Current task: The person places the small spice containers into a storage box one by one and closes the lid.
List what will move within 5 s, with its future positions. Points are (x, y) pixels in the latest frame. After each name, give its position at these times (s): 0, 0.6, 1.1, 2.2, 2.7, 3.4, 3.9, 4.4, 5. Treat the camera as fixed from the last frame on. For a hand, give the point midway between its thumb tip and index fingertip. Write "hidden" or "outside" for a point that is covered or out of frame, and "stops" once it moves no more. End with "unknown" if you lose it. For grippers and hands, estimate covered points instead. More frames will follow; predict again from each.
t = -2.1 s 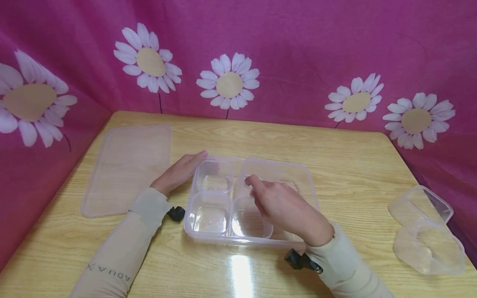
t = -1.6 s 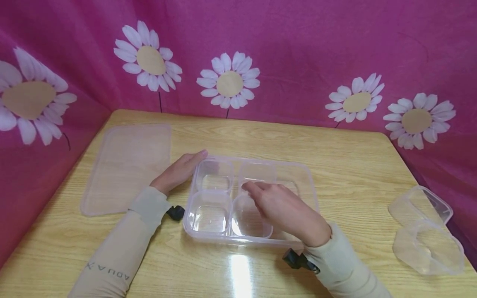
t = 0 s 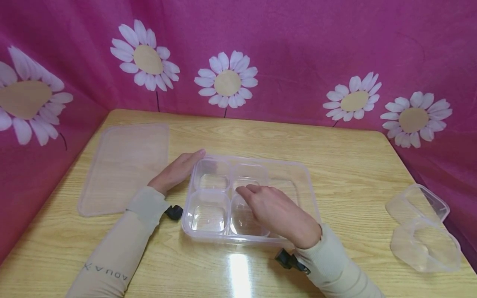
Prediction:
right hand: (251, 197) (250, 196) (250, 196) (251, 194) (249, 191) (250, 192) (244, 193) (250, 190) (264, 183)

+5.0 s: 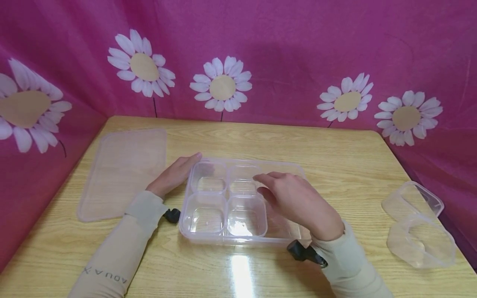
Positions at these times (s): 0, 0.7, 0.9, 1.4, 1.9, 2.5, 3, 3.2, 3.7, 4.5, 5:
small clear plastic container: (413, 202) (413, 202) (413, 202) (413, 202) (413, 202) (413, 202) (413, 202) (413, 202) (413, 202) (390, 196) (385, 201)
right hand: (259, 184) (286, 168) (293, 164) (313, 158) (336, 156) (360, 158) (383, 166) (388, 169) (391, 183) (384, 185) (378, 191)

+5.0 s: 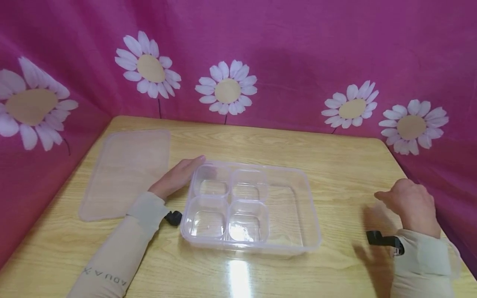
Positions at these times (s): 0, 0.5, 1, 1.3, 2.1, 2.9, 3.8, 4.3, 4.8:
small clear plastic container: (399, 212) (394, 211) (381, 205) (376, 201) (368, 181) (353, 173) (333, 169) (321, 175) (305, 184)
right hand: (382, 199) (378, 199) (368, 197) (366, 195) (356, 186) (341, 181) (325, 187) (315, 195) (303, 204)

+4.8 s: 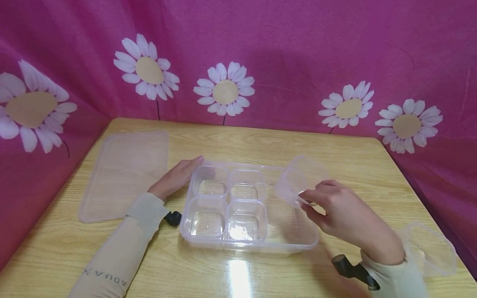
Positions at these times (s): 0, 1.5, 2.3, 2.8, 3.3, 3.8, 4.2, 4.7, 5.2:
small clear plastic container: (302, 182) (288, 217) (287, 221) stops
right hand: (300, 203) (292, 233) (290, 239) (291, 240) (290, 233) (306, 211) (324, 195) (342, 181) (356, 182)

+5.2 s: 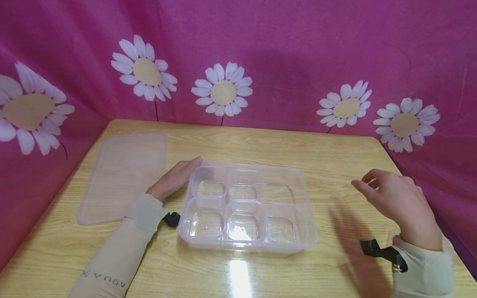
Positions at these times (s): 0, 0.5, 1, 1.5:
right hand: (354, 182) (365, 187) (371, 193) (368, 195)

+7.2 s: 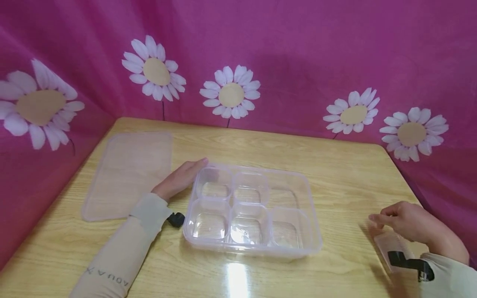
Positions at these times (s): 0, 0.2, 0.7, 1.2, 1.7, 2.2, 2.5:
small clear plastic container: (397, 248) (386, 238) (353, 211) (334, 204) (328, 197) stops
right hand: (369, 219) (363, 208) (335, 190) (322, 186) (323, 180) (315, 192) (316, 192)

